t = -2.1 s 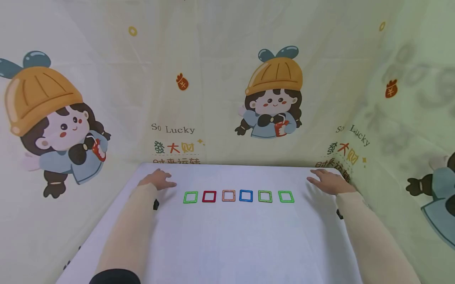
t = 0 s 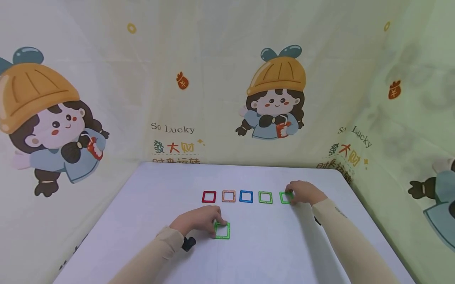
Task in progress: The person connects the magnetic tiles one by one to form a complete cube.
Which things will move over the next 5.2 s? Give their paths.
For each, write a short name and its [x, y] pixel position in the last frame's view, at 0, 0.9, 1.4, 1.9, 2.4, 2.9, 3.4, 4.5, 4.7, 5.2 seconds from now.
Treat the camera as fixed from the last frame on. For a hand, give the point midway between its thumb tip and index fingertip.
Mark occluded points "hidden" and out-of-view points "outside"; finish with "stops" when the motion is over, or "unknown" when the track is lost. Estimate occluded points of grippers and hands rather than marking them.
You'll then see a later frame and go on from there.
green square magnetic tile: [222, 230] [246, 239] stops
green square magnetic tile: [287, 197] [287, 197] [287, 197] [287, 197] [286, 196] [288, 195] [282, 205] [269, 229] [267, 231] [261, 232]
left hand: [220, 234] [244, 242] stops
right hand: [291, 201] [290, 202] [290, 202] [290, 201] [290, 201] [291, 198] [283, 210] [269, 234] [267, 237] [258, 237]

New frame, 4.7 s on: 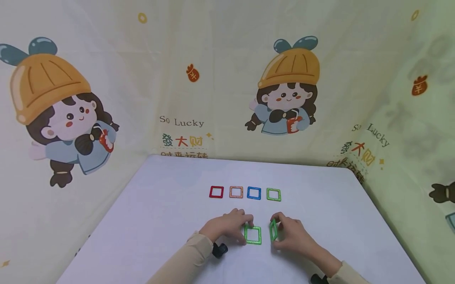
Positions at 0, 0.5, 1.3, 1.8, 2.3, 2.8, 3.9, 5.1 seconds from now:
green square magnetic tile: [274, 230] [267, 231] stops
red square magnetic tile: [216, 192] [216, 192] [216, 192] [216, 192] [216, 192] [218, 190] [220, 189] [241, 199]
left hand: [249, 240] [249, 240] [250, 240] [244, 229] [213, 187] [213, 189] [214, 185] [239, 197]
right hand: [273, 236] [264, 236] stops

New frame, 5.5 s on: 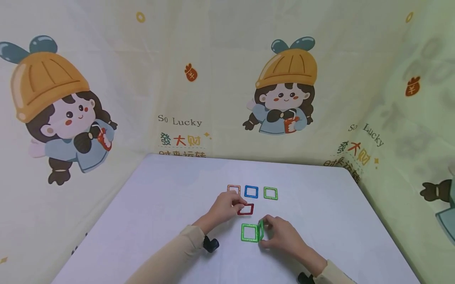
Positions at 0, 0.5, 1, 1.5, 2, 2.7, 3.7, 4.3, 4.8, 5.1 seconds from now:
red square magnetic tile: [245, 209] [250, 220] [253, 226] [253, 226] [254, 222] [259, 222] [268, 226] stops
orange and purple square magnetic tile: [233, 190] [233, 190] [233, 190] [233, 190] [233, 190] [236, 193] [233, 195] [231, 191] [241, 199] [245, 203]
left hand: [245, 207] [249, 217] [253, 224] [252, 225] [254, 222] [234, 199] [228, 193] [230, 189] [240, 197] [246, 203]
right hand: [260, 238] [260, 241] [264, 244] [264, 242] [261, 224] [265, 229] [267, 241] stops

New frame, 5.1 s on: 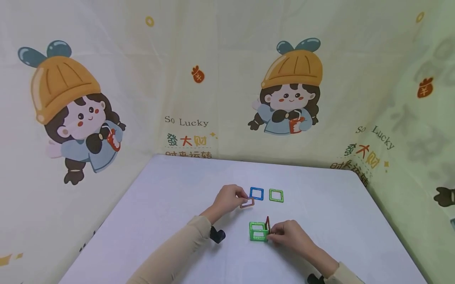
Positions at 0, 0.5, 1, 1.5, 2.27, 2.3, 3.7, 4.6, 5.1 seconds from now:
green square magnetic tile: [258, 230] [257, 230] [257, 230] [257, 230] [258, 230] [258, 230] [265, 221] [261, 217] [262, 217]
green square magnetic tile: [259, 236] [258, 234] [258, 235] [258, 235] [258, 234] [258, 234] [262, 222] [254, 216] [255, 216]
orange and purple square magnetic tile: [247, 203] [253, 208] [258, 216] [259, 219] [259, 217] [259, 218] [272, 211] stops
blue and orange square magnetic tile: [257, 193] [257, 193] [257, 193] [257, 193] [257, 193] [257, 193] [251, 189] [234, 191] [237, 186]
left hand: [247, 202] [253, 208] [258, 217] [259, 220] [259, 219] [259, 219] [247, 197] [231, 198] [233, 191]
right hand: [268, 242] [267, 241] [267, 242] [268, 241] [266, 222] [266, 222] [278, 221] [271, 228] [271, 228]

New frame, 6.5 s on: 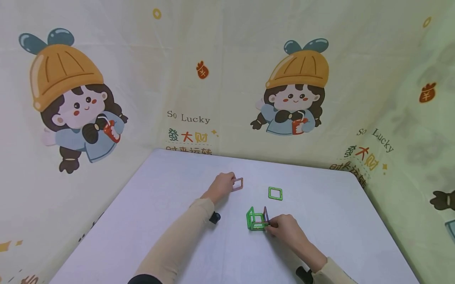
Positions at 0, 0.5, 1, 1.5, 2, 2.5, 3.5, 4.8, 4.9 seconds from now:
blue and orange square magnetic tile: [237, 184] [248, 191] [256, 201] [258, 209] stops
left hand: [234, 183] [245, 190] [254, 201] [256, 208] [255, 220] [255, 222] [250, 224] stops
right hand: [267, 234] [267, 235] [268, 235] [268, 235] [267, 235] [268, 235] [277, 195] stops

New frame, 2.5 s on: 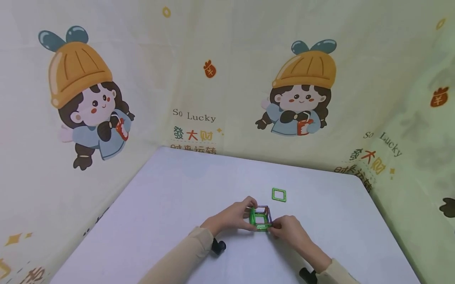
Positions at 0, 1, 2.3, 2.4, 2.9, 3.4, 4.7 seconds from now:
green square magnetic tile: [279, 195] [278, 192] [282, 193] [281, 193] [271, 194] [260, 203] [260, 207]
right hand: [271, 235] [280, 196] [284, 197] [283, 197] [273, 198] [262, 206] [262, 213]

